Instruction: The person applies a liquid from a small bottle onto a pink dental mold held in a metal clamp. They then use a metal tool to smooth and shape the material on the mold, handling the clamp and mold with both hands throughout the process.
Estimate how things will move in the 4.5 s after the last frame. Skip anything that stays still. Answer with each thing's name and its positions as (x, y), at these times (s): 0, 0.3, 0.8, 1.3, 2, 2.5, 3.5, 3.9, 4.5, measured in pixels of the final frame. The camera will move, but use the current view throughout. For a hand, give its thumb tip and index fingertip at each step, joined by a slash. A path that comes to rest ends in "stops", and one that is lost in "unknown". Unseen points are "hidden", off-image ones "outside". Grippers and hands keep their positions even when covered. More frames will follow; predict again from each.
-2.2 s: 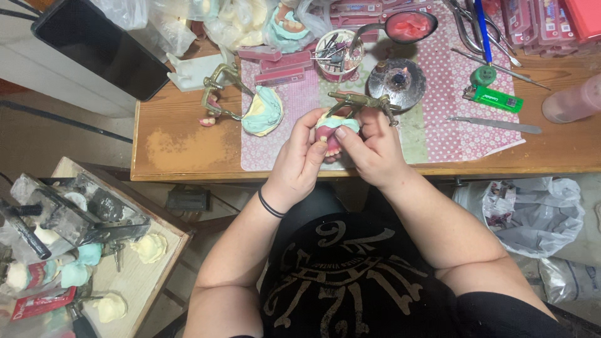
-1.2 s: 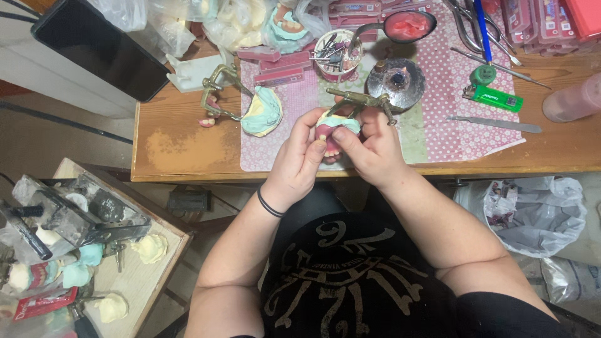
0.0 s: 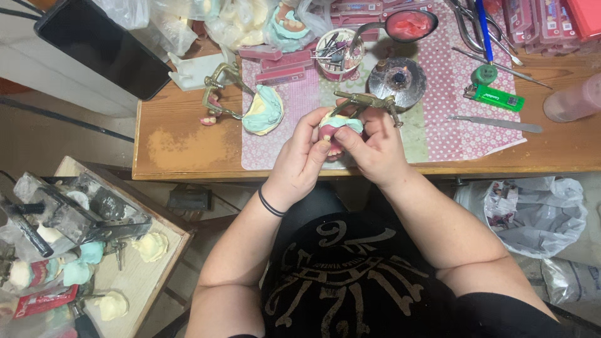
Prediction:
pink denture mold on brass clamp: (341, 127) (337, 125) (339, 126) (338, 125) (331, 119) (329, 121) (326, 130) stops
left hand: (330, 142)/(337, 109) (322, 140)/(330, 112) (327, 141)/(332, 110) (326, 140)/(332, 111) (302, 123)/(318, 99) (312, 126)/(321, 100) (319, 136)/(327, 114) (321, 139)/(328, 117) (324, 136)/(327, 118)
right hand: (336, 134)/(345, 109) (329, 129)/(341, 110) (339, 124)/(346, 114) (337, 124)/(340, 113) (345, 123)/(327, 109) (354, 129)/(355, 79) (348, 134)/(353, 81) (349, 133)/(349, 84) (351, 129)/(353, 83)

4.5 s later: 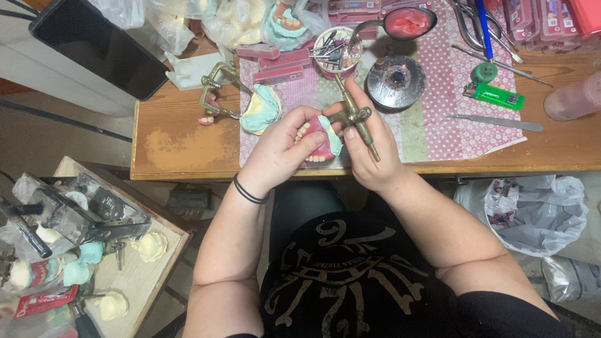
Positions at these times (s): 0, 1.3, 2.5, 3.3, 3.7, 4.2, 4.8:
pink denture mold on brass clamp: (328, 132) (330, 133) (339, 129) (345, 127) (345, 124) (346, 125) (326, 113)
left hand: (323, 135)/(326, 117) (326, 132)/(323, 115) (354, 165)/(330, 105) (358, 146)/(343, 105) (355, 145)/(341, 105) (357, 144)/(344, 106) (344, 133)/(316, 93)
right hand: (350, 128)/(352, 81) (353, 128)/(355, 81) (362, 122)/(358, 83) (331, 133)/(336, 121) (328, 135)/(334, 119) (337, 125)/(336, 115) (469, 28)/outside

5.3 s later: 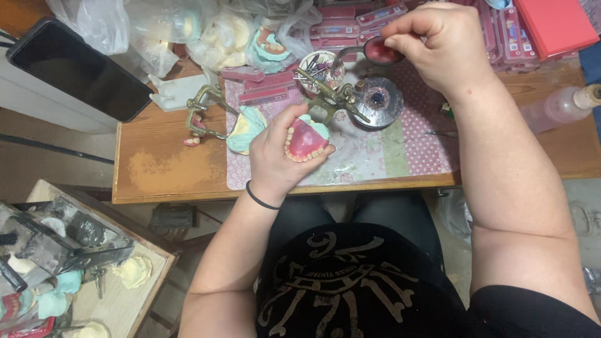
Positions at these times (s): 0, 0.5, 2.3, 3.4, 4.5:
pink denture mold on brass clamp: (313, 128) (312, 128) (310, 130) (324, 143) (323, 135)
left hand: (332, 146)/(304, 109) (331, 148)/(303, 110) (330, 148)/(300, 110) (328, 149)/(319, 124) (340, 158)/(320, 120)

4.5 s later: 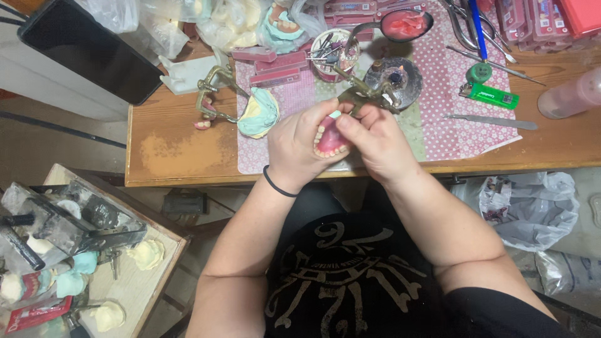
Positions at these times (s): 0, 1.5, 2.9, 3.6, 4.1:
pink denture mold on brass clamp: (337, 120) (334, 109) (323, 102) (328, 103) (343, 134)
left hand: (355, 144)/(335, 104) (331, 114)/(329, 91) (327, 108)/(315, 88) (345, 126)/(318, 92) (349, 175)/(341, 106)
right hand: (331, 120)/(330, 111) (305, 170)/(343, 116) (298, 175)/(344, 107) (327, 164)/(343, 93) (366, 135)/(365, 95)

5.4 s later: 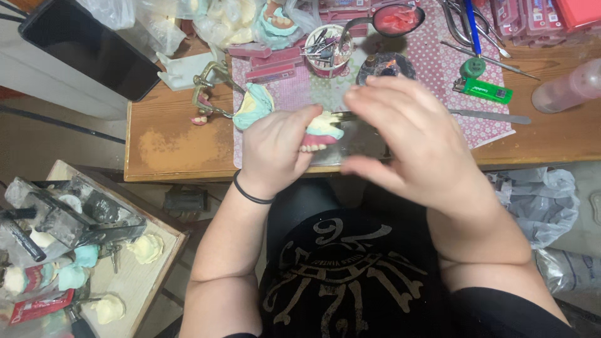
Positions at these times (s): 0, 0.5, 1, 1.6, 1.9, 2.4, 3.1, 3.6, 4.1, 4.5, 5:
pink denture mold on brass clamp: (327, 130) (329, 128) (310, 110) (318, 125) (328, 121) (329, 112) (334, 103) (335, 106) (339, 107) (319, 111) (325, 132)
left hand: (315, 135)/(317, 110) (319, 133)/(322, 111) (305, 115)/(298, 93) (315, 125)/(320, 103) (326, 124)/(323, 102) (325, 114)/(318, 99) (331, 118)/(325, 92) (327, 125)/(329, 90) (331, 129)/(331, 94) (311, 128)/(308, 96) (311, 134)/(314, 107)
right hand: (342, 180)/(351, 102) (332, 140)/(338, 119) (372, 120)/(376, 70) (332, 152)/(334, 115) (336, 157)/(338, 113) (341, 116)/(344, 119) (349, 105)/(345, 106) (342, 110)/(343, 106) (346, 111)/(346, 107) (337, 132)/(342, 129) (326, 138)/(326, 108)

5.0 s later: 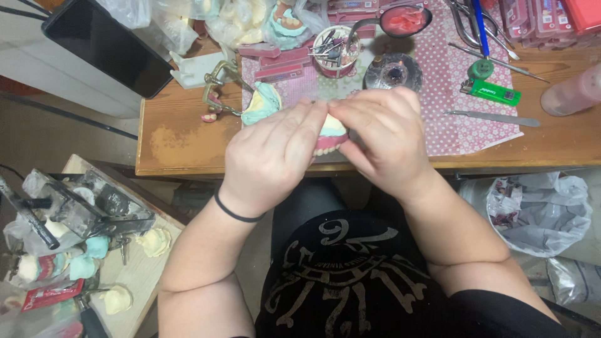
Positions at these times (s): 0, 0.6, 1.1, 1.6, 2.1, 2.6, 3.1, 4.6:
pink denture mold on brass clamp: (331, 130) (337, 144) (340, 146) (340, 147) (332, 135) (331, 119) (331, 120) (201, 121)
left hand: (317, 130)/(321, 105) (327, 163)/(330, 119) (329, 163)/(333, 126) (328, 173)/(339, 125) (331, 145)/(331, 101) (330, 114)/(328, 98) (328, 140)/(324, 72) (197, 110)/(204, 102)
right hand: (332, 135)/(333, 106) (343, 144)/(347, 125) (342, 141)/(350, 128) (342, 138)/(346, 130) (345, 142)/(345, 114) (333, 128)/(341, 91) (338, 122)/(337, 88) (310, 177)/(334, 106)

